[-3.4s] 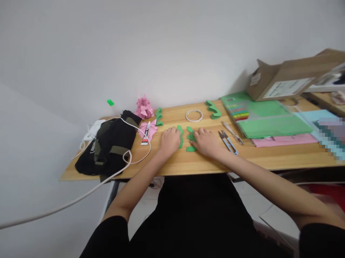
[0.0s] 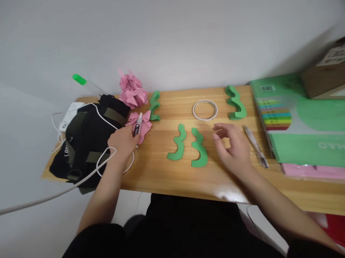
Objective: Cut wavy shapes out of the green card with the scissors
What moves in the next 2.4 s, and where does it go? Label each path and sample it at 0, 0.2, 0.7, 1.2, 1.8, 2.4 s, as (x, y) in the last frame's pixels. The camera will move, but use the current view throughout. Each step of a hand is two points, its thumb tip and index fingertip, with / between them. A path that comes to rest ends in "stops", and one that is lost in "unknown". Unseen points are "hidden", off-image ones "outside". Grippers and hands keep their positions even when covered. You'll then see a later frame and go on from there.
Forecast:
left hand: (139, 135)/(134, 131) (136, 133)/(131, 129) (132, 129)/(128, 126) (139, 132)/(135, 129) (134, 138)/(128, 138) (138, 138)/(134, 131)
right hand: (215, 135)/(213, 129) (216, 136)/(214, 131) (218, 137)/(214, 137) (216, 137)/(211, 138) stops

